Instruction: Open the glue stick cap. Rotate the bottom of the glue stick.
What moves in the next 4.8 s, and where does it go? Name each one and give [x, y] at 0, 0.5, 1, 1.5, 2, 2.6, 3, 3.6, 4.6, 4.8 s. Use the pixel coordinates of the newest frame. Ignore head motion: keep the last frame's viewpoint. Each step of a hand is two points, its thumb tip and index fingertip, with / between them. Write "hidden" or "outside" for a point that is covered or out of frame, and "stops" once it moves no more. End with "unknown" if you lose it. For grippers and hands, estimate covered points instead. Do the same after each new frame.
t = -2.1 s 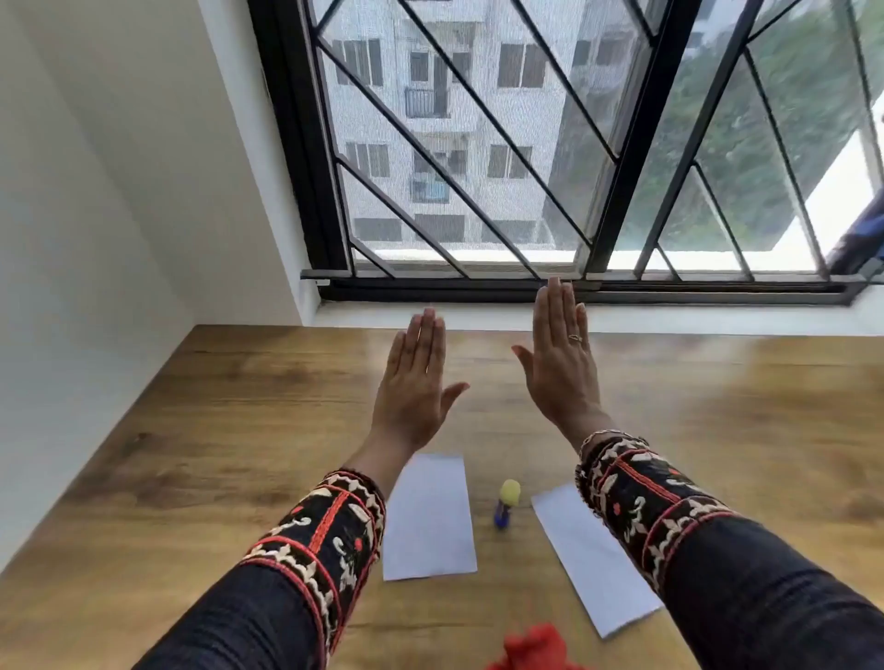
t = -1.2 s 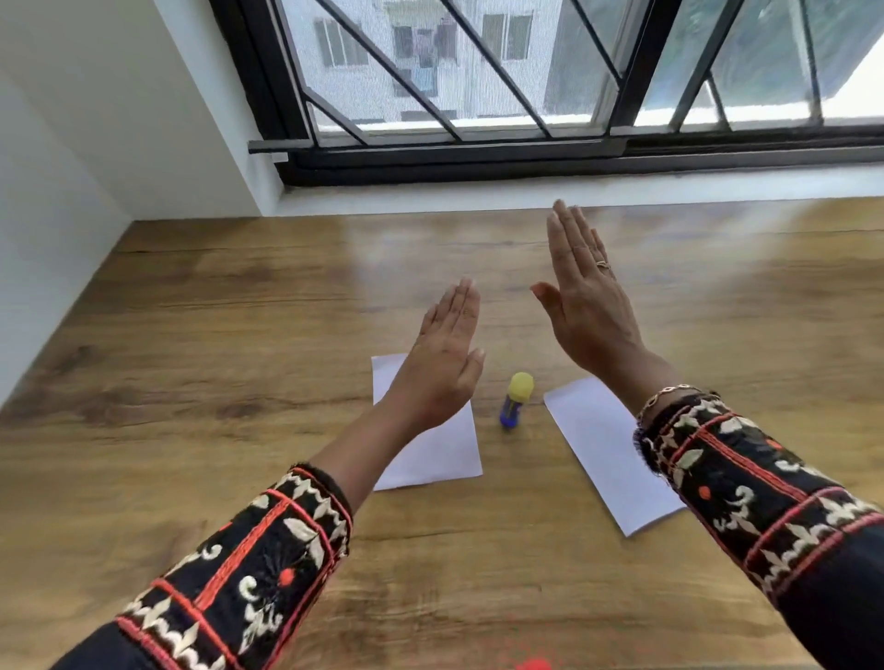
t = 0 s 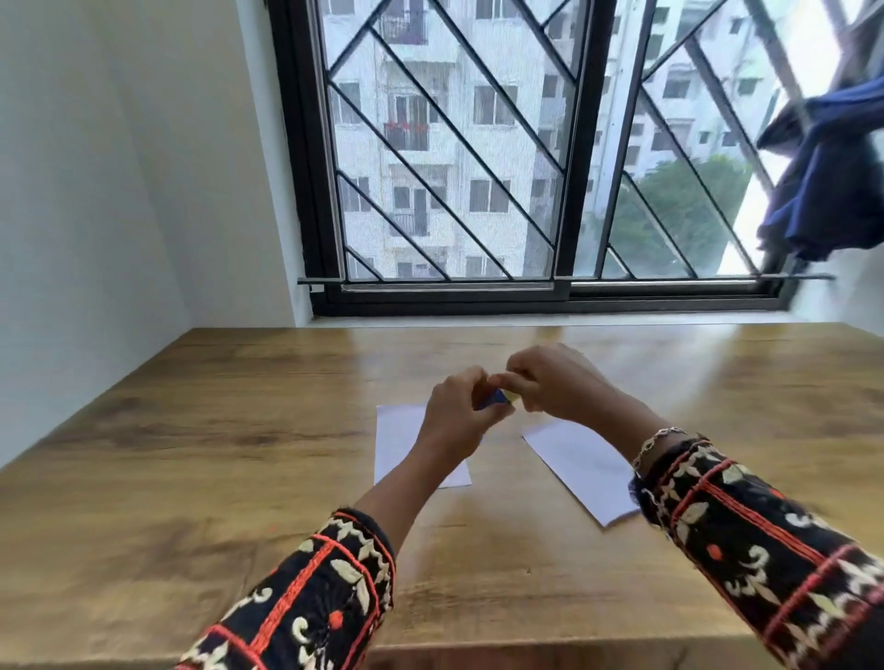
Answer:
blue glue stick: [493, 399] [495, 410] [471, 413] [465, 422] [464, 406] [498, 404] [496, 395] [504, 408] [503, 422] [503, 420]
yellow glue stick cap: [508, 395] [518, 394] [551, 389] [522, 462] [526, 478] hidden hidden hidden hidden hidden
left hand: [511, 406]/[498, 402] [513, 415]/[501, 407] [485, 411]/[482, 400] [476, 418]/[470, 402] [476, 389]/[458, 390] [513, 396]/[495, 387] [514, 384]/[493, 379] [524, 400]/[507, 391] [524, 416]/[505, 406] [520, 410]/[503, 403]
right hand: [489, 373]/[514, 394] [505, 371]/[520, 391] [540, 400]/[522, 390] [527, 470]/[510, 453] [495, 456]/[500, 413] [506, 423]/[491, 443] [505, 425]/[496, 419] [519, 429]/[497, 427] [517, 425]/[489, 450] [510, 422]/[482, 453]

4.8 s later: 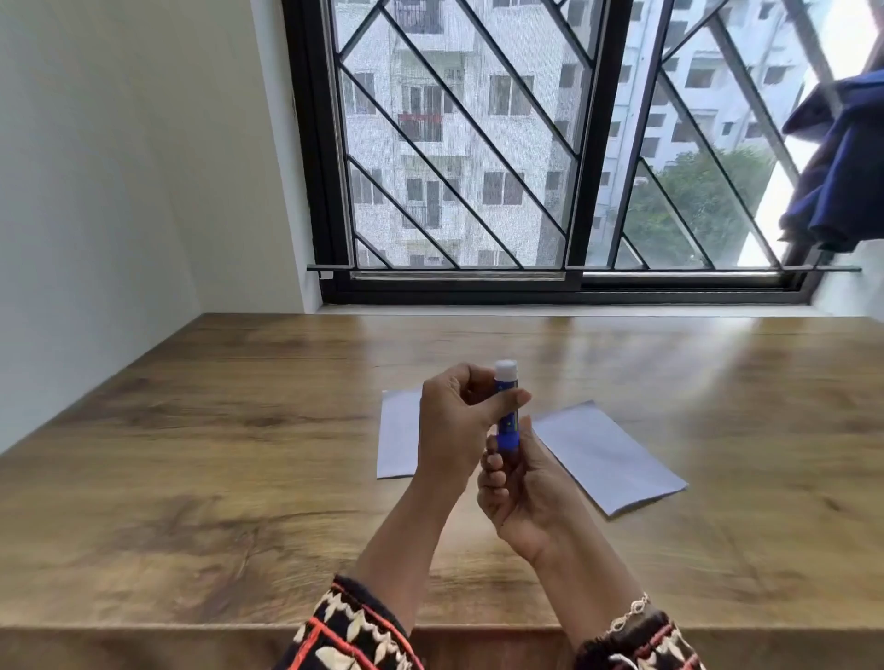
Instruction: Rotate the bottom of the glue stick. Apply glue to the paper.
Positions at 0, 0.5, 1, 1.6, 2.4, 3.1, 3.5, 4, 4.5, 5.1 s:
blue glue stick: [507, 405] [499, 400] [496, 398] [514, 408] [509, 406] [497, 400] [527, 392] [547, 374] [522, 349] [461, 334]
left hand: [525, 395]/[507, 387] [518, 384]/[498, 383] [515, 384]/[495, 381] [530, 399]/[514, 392] [527, 396]/[510, 389] [515, 384]/[495, 384] [474, 370]/[474, 382] [450, 440]/[439, 428] [445, 449]/[447, 447] [462, 457]/[455, 422]
right hand: [515, 407]/[484, 437] [510, 416]/[484, 427] [503, 410]/[480, 421] [507, 422]/[501, 445] [512, 416]/[491, 425] [512, 412]/[483, 426] [538, 400]/[508, 401] [557, 381]/[533, 376] [530, 345]/[517, 350] [453, 340]/[453, 331]

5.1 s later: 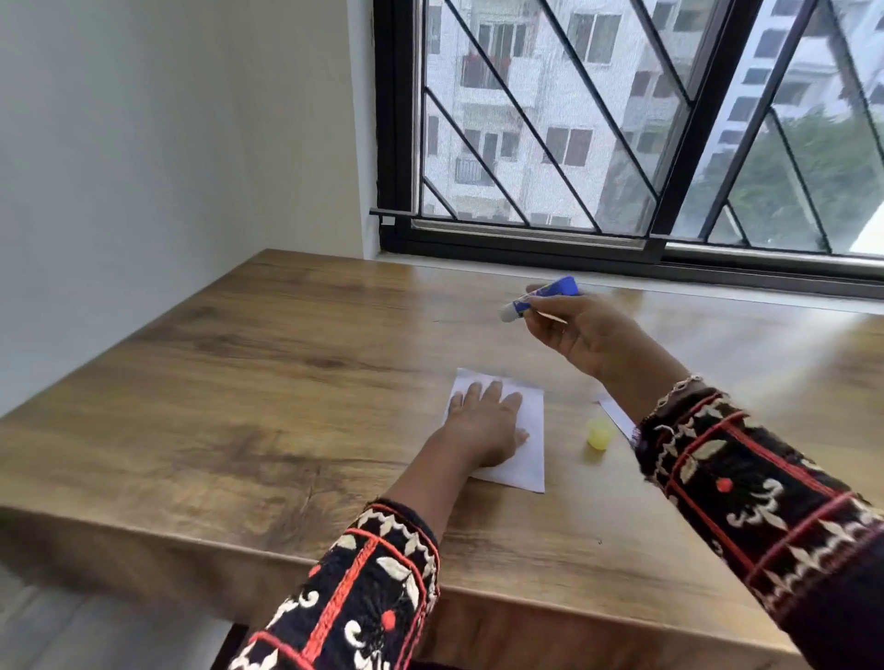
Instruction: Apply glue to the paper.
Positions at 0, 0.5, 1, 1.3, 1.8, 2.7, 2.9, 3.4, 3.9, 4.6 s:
blue glue stick: [539, 298] [471, 337] [489, 332] [517, 323] [545, 321] [588, 272] [568, 286] [470, 340] [446, 356] [451, 360]
white paper with writing on one side: [495, 427] [495, 427] [495, 427] [504, 433] [513, 405] [494, 427] [492, 433] [483, 431] stops
left hand: [519, 428]/[512, 391] [517, 428]/[508, 391] [526, 426]/[506, 408] [537, 493]/[511, 429] [477, 420]/[501, 406] [428, 395]/[435, 378] [486, 419]/[473, 385] [517, 445]/[482, 403] stops
right hand: [528, 304]/[530, 294] [465, 346]/[463, 335] [482, 341]/[480, 332] [506, 329]/[508, 322] [535, 322]/[536, 319] [579, 267]/[579, 270] [554, 284]/[554, 284] [460, 348]/[462, 333] [438, 364]/[437, 352] [447, 367]/[444, 355]

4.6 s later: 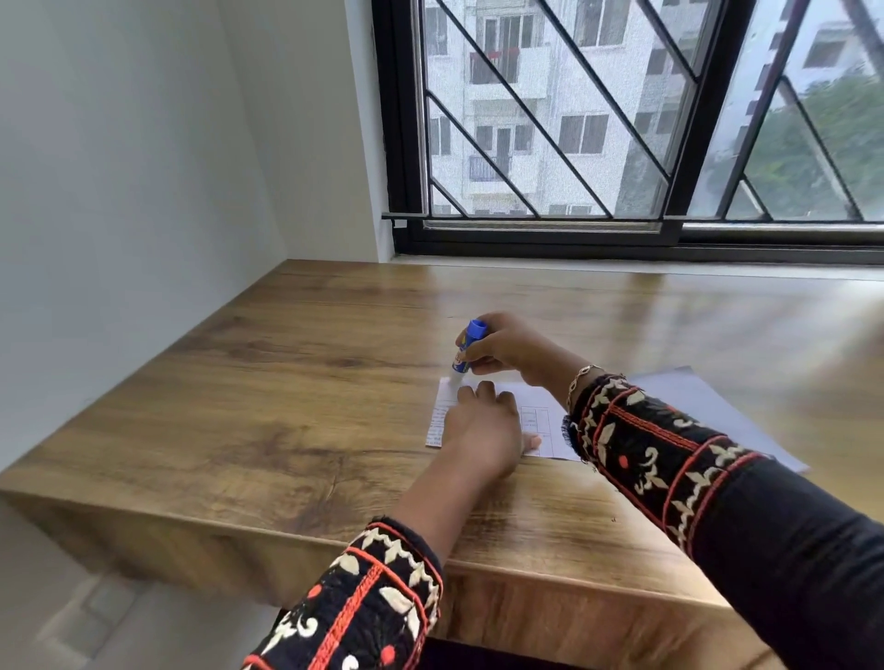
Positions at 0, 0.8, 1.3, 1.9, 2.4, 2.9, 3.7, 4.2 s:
blue glue stick: [468, 351] [546, 354] [571, 357] [579, 375] [581, 395] [581, 412] [593, 374] [584, 350]
left hand: [535, 430]/[498, 394] [537, 432]/[500, 398] [536, 431]/[501, 394] [537, 431]/[500, 394] [538, 431]/[500, 394] [537, 432]/[497, 392] [497, 434]/[527, 418] [511, 396]/[495, 387]
right hand: [464, 358]/[461, 346] [541, 364]/[535, 351] [566, 367]/[562, 352] [569, 387]/[570, 374] [576, 407]/[570, 393] [578, 428]/[568, 410] [585, 379]/[582, 367] [576, 355]/[575, 344]

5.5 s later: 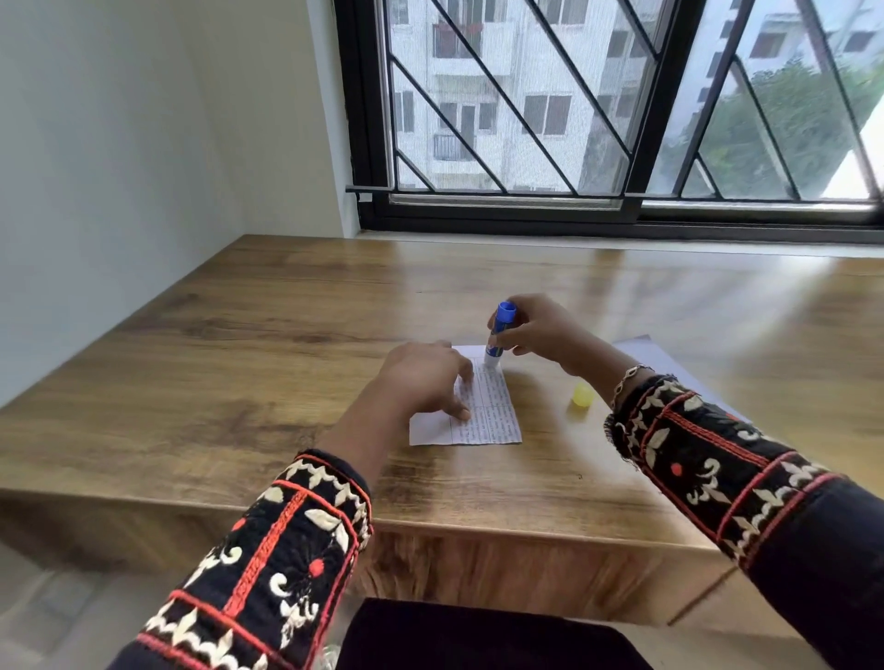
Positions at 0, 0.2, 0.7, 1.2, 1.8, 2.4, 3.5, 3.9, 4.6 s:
blue glue stick: [500, 333] [505, 348] [519, 389] [550, 375] [518, 404] [511, 411] [535, 362] [540, 351] [596, 324]
left hand: [474, 410]/[474, 370] [473, 409]/[472, 368] [475, 411]/[470, 369] [485, 406]/[450, 372] [479, 403]/[449, 379] [480, 403]/[451, 376] [482, 405]/[453, 386] [481, 407]/[453, 391] [479, 401]/[467, 372]
right hand: [494, 343]/[491, 332] [498, 358]/[494, 347] [513, 400]/[509, 384] [539, 380]/[538, 365] [509, 408]/[503, 393] [500, 412]/[500, 406] [523, 365]/[526, 357] [529, 354]/[532, 345] [597, 339]/[590, 318]

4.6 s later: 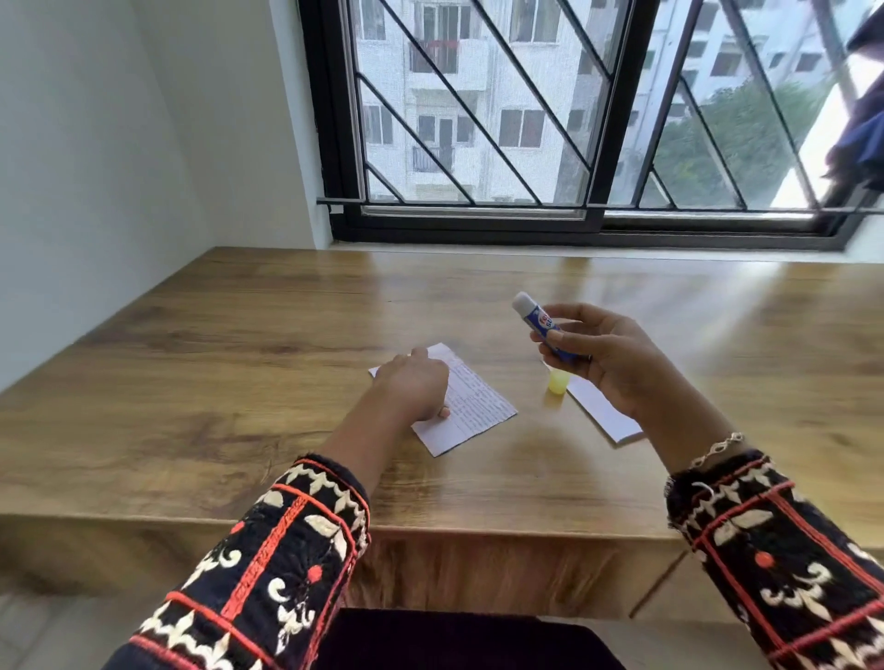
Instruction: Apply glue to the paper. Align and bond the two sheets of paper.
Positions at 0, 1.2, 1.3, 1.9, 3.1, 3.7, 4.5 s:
blue glue stick: [546, 327] [714, 379] stops
blank white paper: [608, 406] [608, 406] [608, 406] [614, 381] [465, 328] [516, 341] [542, 357]
left hand: [444, 405]/[433, 378] [444, 408]/[446, 376] [445, 408]/[445, 376] [445, 407]/[446, 377] [416, 316]/[422, 322] [421, 307]/[421, 319] [441, 374]/[427, 341]
right hand: [551, 342]/[544, 322] [705, 396]/[716, 356] [736, 376]/[753, 336] [649, 420]/[627, 419] [529, 393]/[496, 368] [559, 363]/[552, 339] [573, 389]/[571, 352]

